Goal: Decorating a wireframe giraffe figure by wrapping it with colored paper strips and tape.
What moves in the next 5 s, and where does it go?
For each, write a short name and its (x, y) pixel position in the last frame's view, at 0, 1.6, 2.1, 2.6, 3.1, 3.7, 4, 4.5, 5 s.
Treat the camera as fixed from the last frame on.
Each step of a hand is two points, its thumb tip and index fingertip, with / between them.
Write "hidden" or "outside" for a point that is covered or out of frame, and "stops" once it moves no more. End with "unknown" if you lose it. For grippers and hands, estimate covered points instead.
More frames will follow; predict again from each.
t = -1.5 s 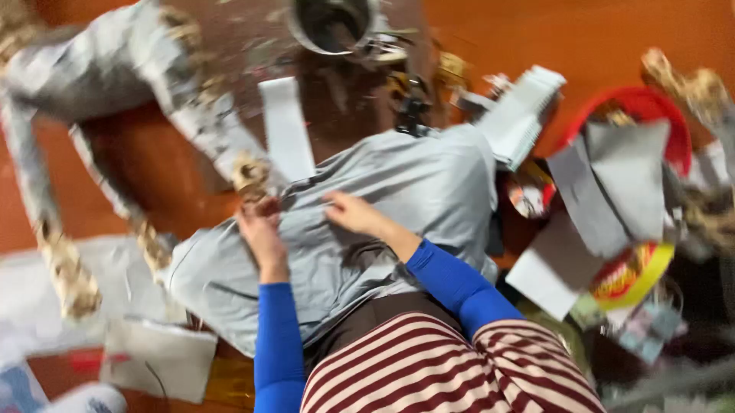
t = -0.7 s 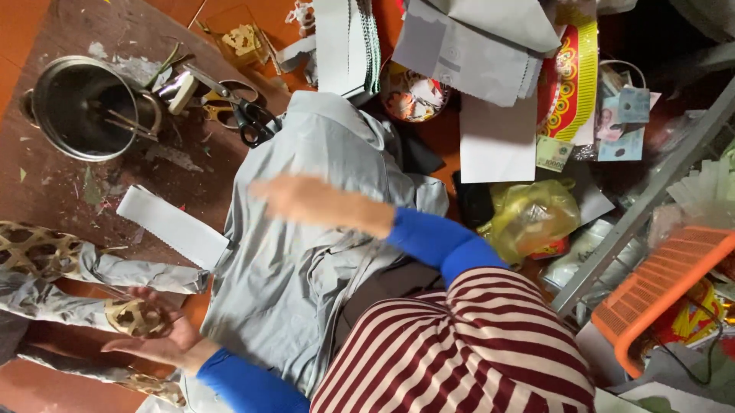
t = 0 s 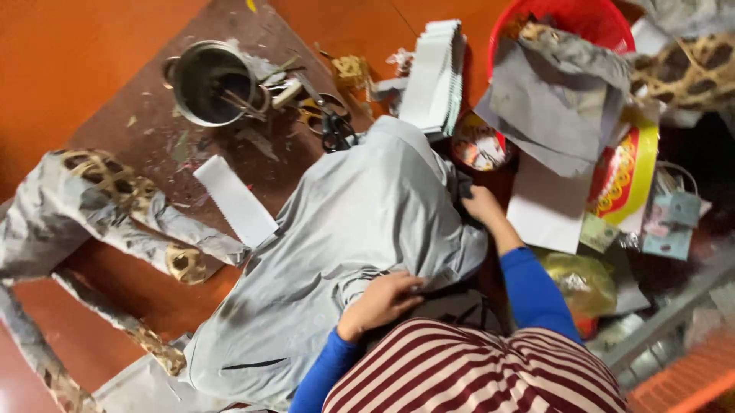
black paper sheet: (462, 189) (305, 93) (279, 228) (279, 222) stops
left hand: (419, 301)/(424, 280) (391, 232)/(394, 227) (328, 231)/(338, 235) (310, 235)/(326, 238) (348, 258)/(359, 267) (363, 323)/(354, 311) (349, 346)/(342, 340) (335, 347)/(335, 345) (356, 352)/(345, 349)
right hand: (461, 198)/(461, 193) (291, 95)/(292, 84) (298, 224)/(299, 227) (300, 219)/(301, 220) (290, 224)/(291, 222) (288, 223)/(286, 222) stops

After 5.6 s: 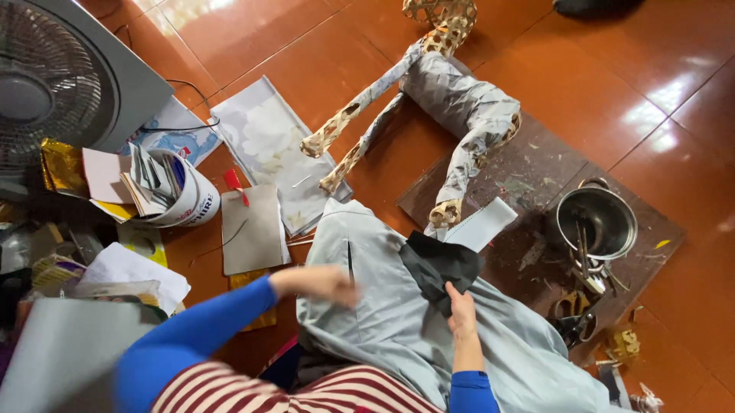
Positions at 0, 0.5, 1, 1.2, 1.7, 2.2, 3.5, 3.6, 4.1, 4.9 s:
paper-covered woven giraffe figure: (457, 101) (451, 99) (451, 97) (463, 101) (474, 117) (471, 170) (471, 170) (471, 170) (485, 165) (471, 103)
black paper sheet: (440, 266) (439, 263) (440, 267) (436, 271) (442, 275) (445, 258) (428, 233) (427, 232) (437, 216) (429, 217)
left hand: (354, 305)/(353, 303) (439, 183)/(458, 201) (457, 194)/(454, 178) (458, 206)/(455, 188) (439, 210)/(452, 217) (411, 226)/(418, 220) (409, 211)/(426, 226) (410, 212)/(428, 226) (432, 240)/(437, 225) (432, 219)/(433, 219)
right hand: (447, 282)/(442, 278) (442, 278)/(439, 274) (441, 277)/(437, 273) (446, 277)/(441, 273) (452, 282)/(446, 282) (466, 272)/(458, 267) (461, 263)/(478, 237) (433, 265)/(445, 235) (459, 223)/(467, 226) (447, 217)/(453, 221)

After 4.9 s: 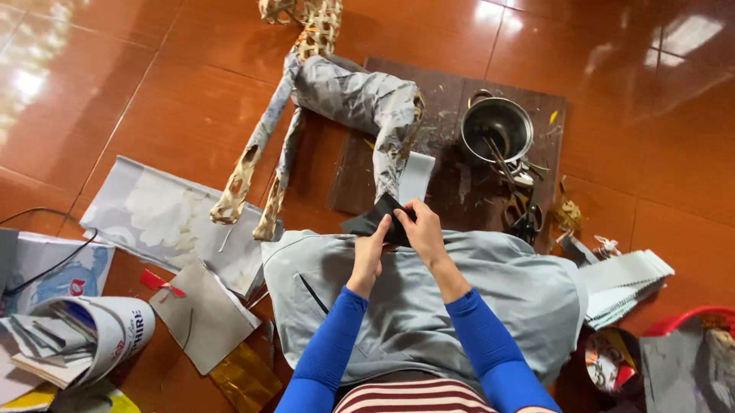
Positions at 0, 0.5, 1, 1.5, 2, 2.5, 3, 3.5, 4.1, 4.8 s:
paper-covered woven giraffe figure: (354, 98) (354, 103) (357, 100) (394, 135) (392, 150) (395, 137) (349, 106) (340, 105) (345, 100) (353, 96)
black paper sheet: (382, 218) (393, 232) (406, 229) (406, 227) (393, 230) (385, 237) (378, 235) (368, 224) (376, 226) (382, 213)
green paper strip with white back: (416, 177) (416, 177) (416, 177) (416, 177) (416, 177) (416, 177) (416, 177) (416, 177) (416, 206) (442, 258)
left hand: (386, 217)/(387, 215) (394, 211)/(379, 196) (398, 209)/(392, 195) (400, 206)/(396, 196) (400, 209)/(395, 198) (383, 203)/(391, 197) (379, 206)/(382, 203) (368, 197)/(368, 196) (374, 197)/(377, 198) (445, 237)/(438, 214)
right hand: (397, 210)/(404, 210) (399, 212)/(403, 208) (435, 206)/(431, 204) (399, 237)/(393, 222) (410, 205)/(421, 196) (381, 186)/(401, 162) (391, 169)/(407, 145) (425, 191)/(428, 186) (431, 178)/(436, 176) (476, 231)/(463, 225)

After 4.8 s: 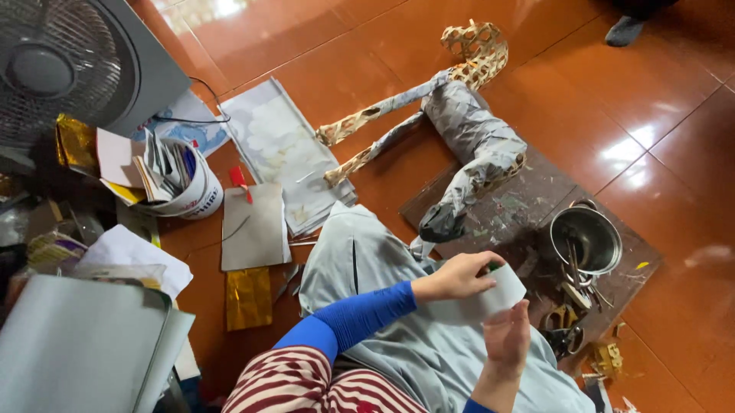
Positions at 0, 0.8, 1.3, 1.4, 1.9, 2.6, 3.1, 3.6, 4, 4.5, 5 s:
green paper strip with white back: (482, 298) outside outside outside (619, 396) (595, 375) (637, 374) (691, 341) (715, 350) (691, 331) (595, 291)
wooden glue stick: hidden hidden hidden hidden hidden (609, 281) (585, 289) (506, 306) (488, 295) (504, 244) hidden
left hand: (494, 285)/(499, 263) (436, 368)/(473, 363) (448, 356)/(449, 355) (452, 347)/(447, 345) (453, 328)/(454, 324) (438, 305)/(430, 301) (452, 302)/(450, 306) (485, 248)/(493, 241) (471, 274)/(489, 245) (464, 274)/(481, 246) (458, 290)/(469, 288)

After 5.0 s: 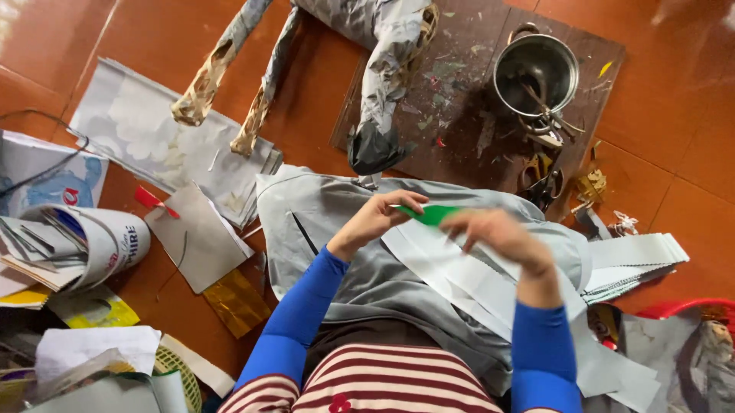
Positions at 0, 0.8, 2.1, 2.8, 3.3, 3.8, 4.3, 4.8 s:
paper-covered woven giraffe figure: (373, 23) (373, 23) (397, 76) (400, 73) (396, 73) (395, 69) (393, 64) (385, 46)
black paper sheet: (374, 149) (374, 149) (382, 187) stops
green paper strip with white back: (442, 218) (415, 210) (441, 176) (443, 171) (442, 171) (440, 164) (440, 162) (436, 160)
left hand: (410, 212)/(419, 204) (358, 221)/(360, 223) (385, 155)/(382, 156) (390, 155)/(386, 151) (390, 154)/(390, 155) (372, 145)/(367, 147) (368, 147)/(372, 147) (394, 162)/(389, 154)
right hand: (474, 225)/(448, 219) (451, 217)/(400, 203) (418, 153)/(400, 163) (405, 160)/(404, 160) (394, 174)/(392, 169) (405, 154)/(396, 164) (407, 152)/(399, 169) (405, 154)/(399, 156)

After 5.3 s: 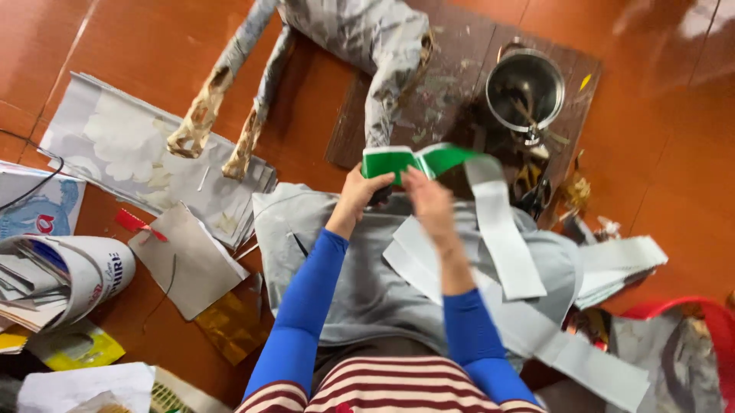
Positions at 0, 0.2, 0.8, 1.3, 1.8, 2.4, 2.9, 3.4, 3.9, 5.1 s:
paper-covered woven giraffe figure: (356, 29) (359, 40) (363, 39) (359, 42) (362, 39) (371, 50) (380, 57) (380, 59) (380, 37) (360, 39)
black paper sheet: (381, 193) (384, 193) (391, 195) (383, 204) (386, 209) (375, 205) (365, 202) (370, 201) (372, 198) hidden
green paper strip with white back: (436, 158) (432, 175) (417, 167) (372, 178) (334, 172) (426, 151) (400, 160) (420, 167) (424, 160) (455, 113)
left hand: (392, 174)/(383, 168) (389, 178)/(383, 172) (387, 180)/(355, 155) (353, 194)/(359, 202) (322, 173)/(326, 176) (420, 167)/(424, 130) (389, 171)/(377, 156) (386, 167)/(377, 151) (371, 161)/(337, 128) (430, 130)/(437, 90)
right hand: (414, 183)/(411, 174) (380, 163)/(393, 148) (384, 151)/(373, 156) (388, 156)/(369, 151) (383, 163)/(377, 160) (397, 165)/(398, 158) (399, 161)/(395, 161) (383, 145)/(386, 142) (373, 138)/(370, 138) (381, 144)/(391, 131)

